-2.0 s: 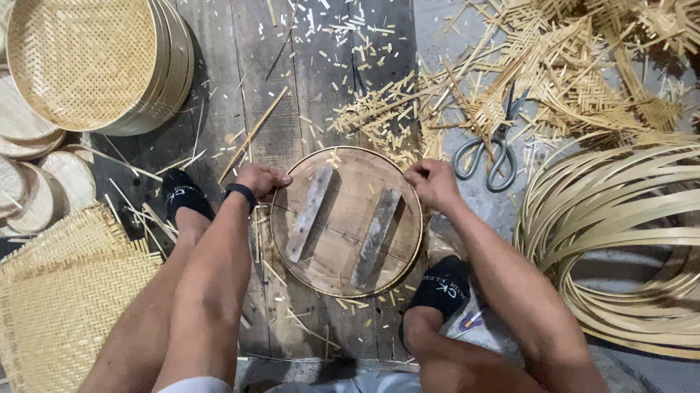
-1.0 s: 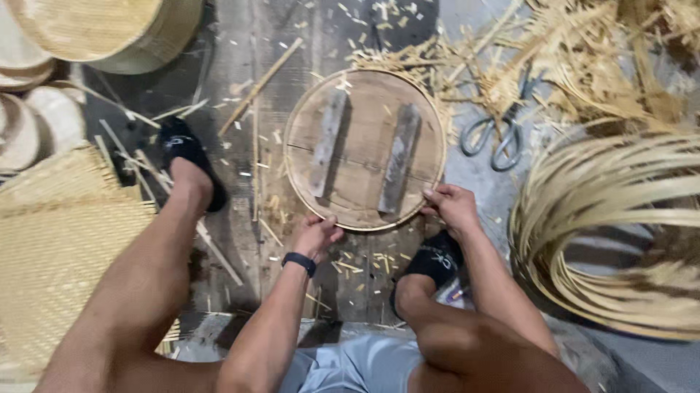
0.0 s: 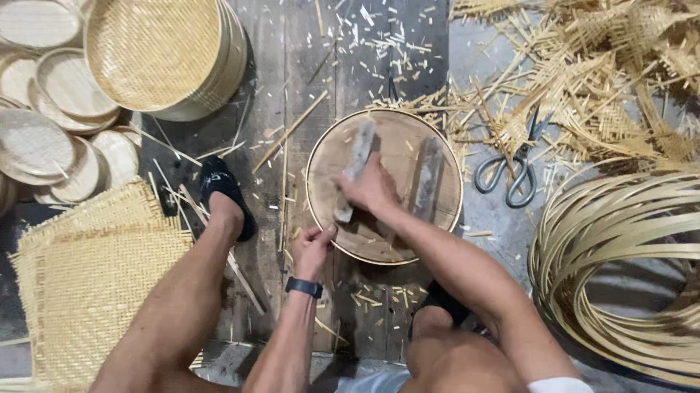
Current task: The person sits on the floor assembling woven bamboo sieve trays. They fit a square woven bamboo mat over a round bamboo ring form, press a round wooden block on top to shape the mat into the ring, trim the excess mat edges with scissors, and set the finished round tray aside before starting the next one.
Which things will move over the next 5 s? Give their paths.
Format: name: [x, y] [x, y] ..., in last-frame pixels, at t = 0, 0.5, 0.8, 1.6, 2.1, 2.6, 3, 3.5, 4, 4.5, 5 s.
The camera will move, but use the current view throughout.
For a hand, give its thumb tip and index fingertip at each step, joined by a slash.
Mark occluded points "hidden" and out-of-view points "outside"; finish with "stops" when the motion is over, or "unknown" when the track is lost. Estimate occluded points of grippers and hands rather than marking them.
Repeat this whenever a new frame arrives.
round wooden block with two battens: [384, 186] [404, 185] [432, 233] [434, 196] stops
round woven bamboo tray: [384, 187] [399, 162] [367, 133] [370, 189] [396, 181] [397, 173] [238, 40] [116, 13] [116, 13] [109, 11] [119, 43]
left hand: [332, 227]/[326, 228] [347, 211]/[335, 177] [304, 158]/[292, 131] [290, 137]/[295, 149] [380, 151]/[366, 130] [392, 265]/[401, 245] [277, 140]/[276, 134] [206, 89]/[205, 78] [204, 92]/[209, 74] [202, 86]/[209, 82] [176, 135]/[173, 99]
right hand: [335, 178]/[373, 160] [413, 196]/[405, 188] [468, 234]/[450, 226] [467, 252]/[455, 262] [448, 266]/[450, 274] [449, 257]/[453, 268] [457, 256]/[461, 259] [458, 254]/[459, 253] [461, 256]/[461, 255] [459, 253]/[458, 253] [454, 248]/[453, 247]

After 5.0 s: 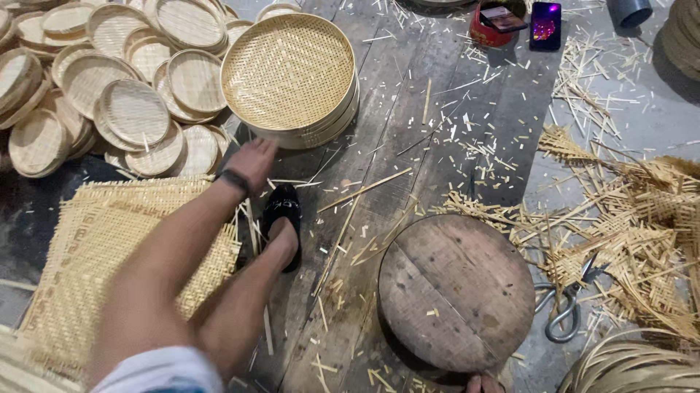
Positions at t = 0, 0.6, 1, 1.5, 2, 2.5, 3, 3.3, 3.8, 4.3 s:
square woven bamboo mat: [126, 284] [128, 287] [46, 181] [445, 292] [437, 286] [487, 315] [440, 283] [429, 288] [436, 295] [436, 295]
left hand: [264, 164]/[277, 134] [210, 305]/[191, 290] [93, 288]/[96, 251] [392, 369]/[408, 345] [357, 257]/[345, 256] [437, 368]/[439, 373] [361, 265]/[351, 263] [347, 264]/[335, 256] [331, 244]/[301, 223] [315, 233]/[283, 206]
right hand: [476, 365]/[474, 363] [496, 339]/[479, 350] [438, 347]/[430, 359] [514, 329]/[504, 319] [478, 324]/[519, 312] [422, 326]/[437, 294] [420, 325]/[434, 291] [461, 346]/[484, 321] outside outside

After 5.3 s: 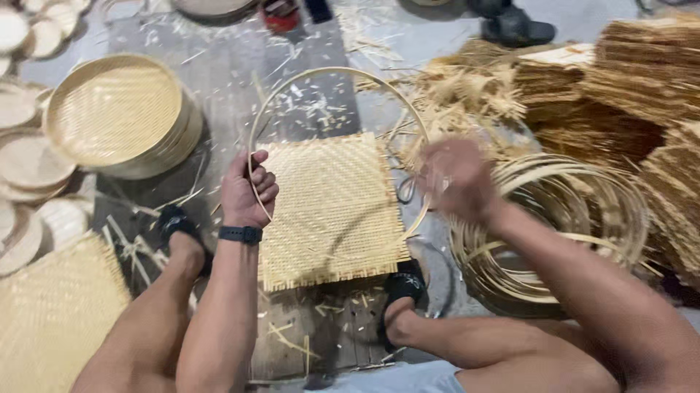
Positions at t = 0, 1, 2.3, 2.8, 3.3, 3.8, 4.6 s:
bamboo ring: [339, 162] [339, 184] [325, 208] stops
left hand: [241, 148]/[261, 157] [239, 187]/[248, 205] [258, 212]/[252, 204] [262, 227]/[257, 216] [259, 226]/[253, 217] [260, 225]/[253, 219] [264, 226]/[261, 223]
right hand: [414, 180]/[419, 161] [425, 145]/[418, 170] [393, 198]/[396, 194] [390, 208]/[393, 201] stops

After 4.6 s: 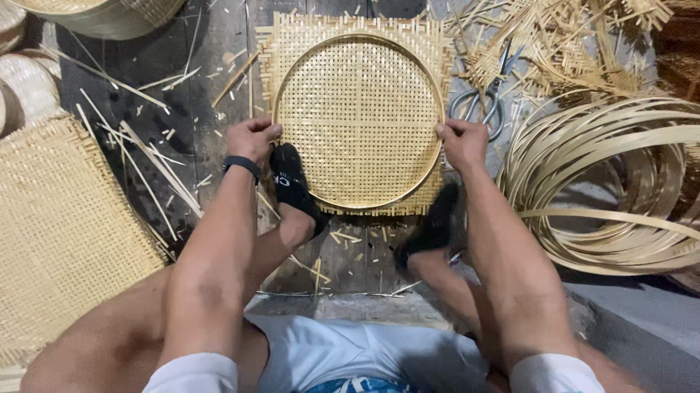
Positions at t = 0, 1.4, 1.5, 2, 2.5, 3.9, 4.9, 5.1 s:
square woven bamboo mat: [355, 116] [355, 116] [355, 116] [362, 128] [362, 144] [356, 142] [358, 121] [358, 121]
bamboo ring: [359, 121] [364, 135] [364, 135] [364, 140] [363, 149] [359, 146] [358, 122] [358, 122]
left hand: [280, 128]/[276, 122] [360, 45]/[363, 40] [361, 48]/[363, 42] [361, 48]/[353, 60] [361, 56]/[353, 64] [290, 83]/[288, 111] [238, 96]/[241, 109] [250, 97]/[258, 115]
right hand: [439, 126]/[445, 122] [330, 193]/[341, 166] [372, 106]/[376, 76] [390, 45]/[392, 48] [424, 87]/[415, 111] [322, 46]/[333, 60] [542, 178]/[547, 181] [464, 140]/[464, 140]

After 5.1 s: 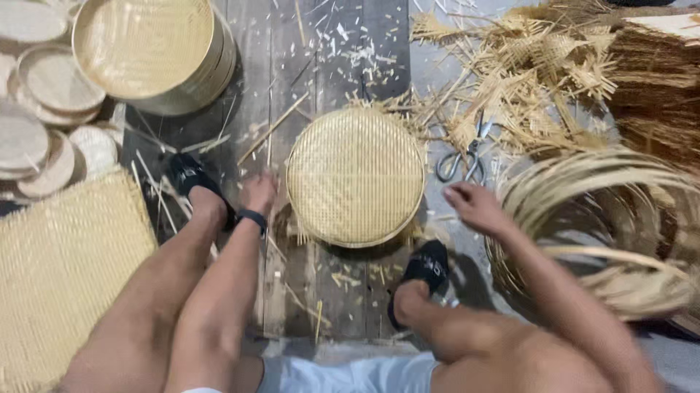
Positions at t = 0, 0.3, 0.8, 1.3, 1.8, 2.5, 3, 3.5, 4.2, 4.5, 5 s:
round wooden block with two battens: hidden hidden [365, 185] [365, 193] [363, 206] [343, 199] [346, 196] [348, 199] [352, 202] [351, 204] [347, 207]
square woven bamboo mat: [355, 176] [356, 186] [365, 183] [364, 188] [363, 202] [347, 195] [348, 193] [350, 196] [353, 201] stops
bamboo ring: [355, 177] [356, 186] [366, 182] [364, 188] [363, 201] [346, 195] [347, 192] [349, 195] [353, 198] [352, 199] [349, 203]
large metal scissors: [468, 155] [468, 155] [468, 155] [468, 155] [468, 155] [472, 166] [425, 196] [424, 188] stops
left hand: [270, 159]/[275, 174] [279, 172]/[292, 181] [272, 157]/[301, 165] [351, 203]/[307, 188] [342, 211]/[306, 184] [378, 223]/[366, 178] [382, 217]/[375, 174] [380, 228]/[382, 183] [367, 240]/[388, 204] [358, 246]/[387, 211] [360, 243]/[374, 205]
right hand: [448, 190]/[449, 190] [430, 164]/[413, 174] [446, 161]/[433, 172] [378, 183]/[375, 151] [395, 189]/[398, 178] [469, 168]/[458, 173] [430, 210]/[444, 202] [433, 201]/[443, 194] [428, 196]/[448, 182] [435, 198]/[447, 193] [439, 199]/[448, 192]

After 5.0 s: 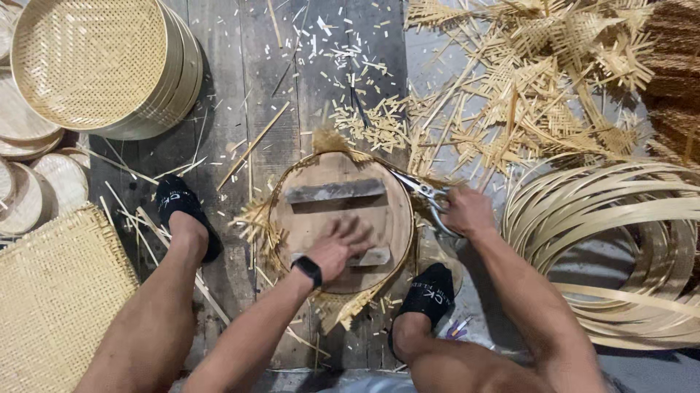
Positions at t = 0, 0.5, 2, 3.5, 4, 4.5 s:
large metal scissors: [427, 194] [407, 182] [428, 202] [427, 198] [415, 191] [406, 187]
left hand: [356, 262]/[369, 220] [348, 183]/[298, 208] [396, 238]/[344, 191] [368, 266]/[373, 214] [358, 270]/[378, 229] [350, 258]/[377, 242]
right hand: [442, 207]/[452, 198] [425, 197]/[430, 182] [437, 214]/[449, 197] [432, 206]/[440, 188] [415, 202]/[440, 189] [415, 202]/[435, 184]

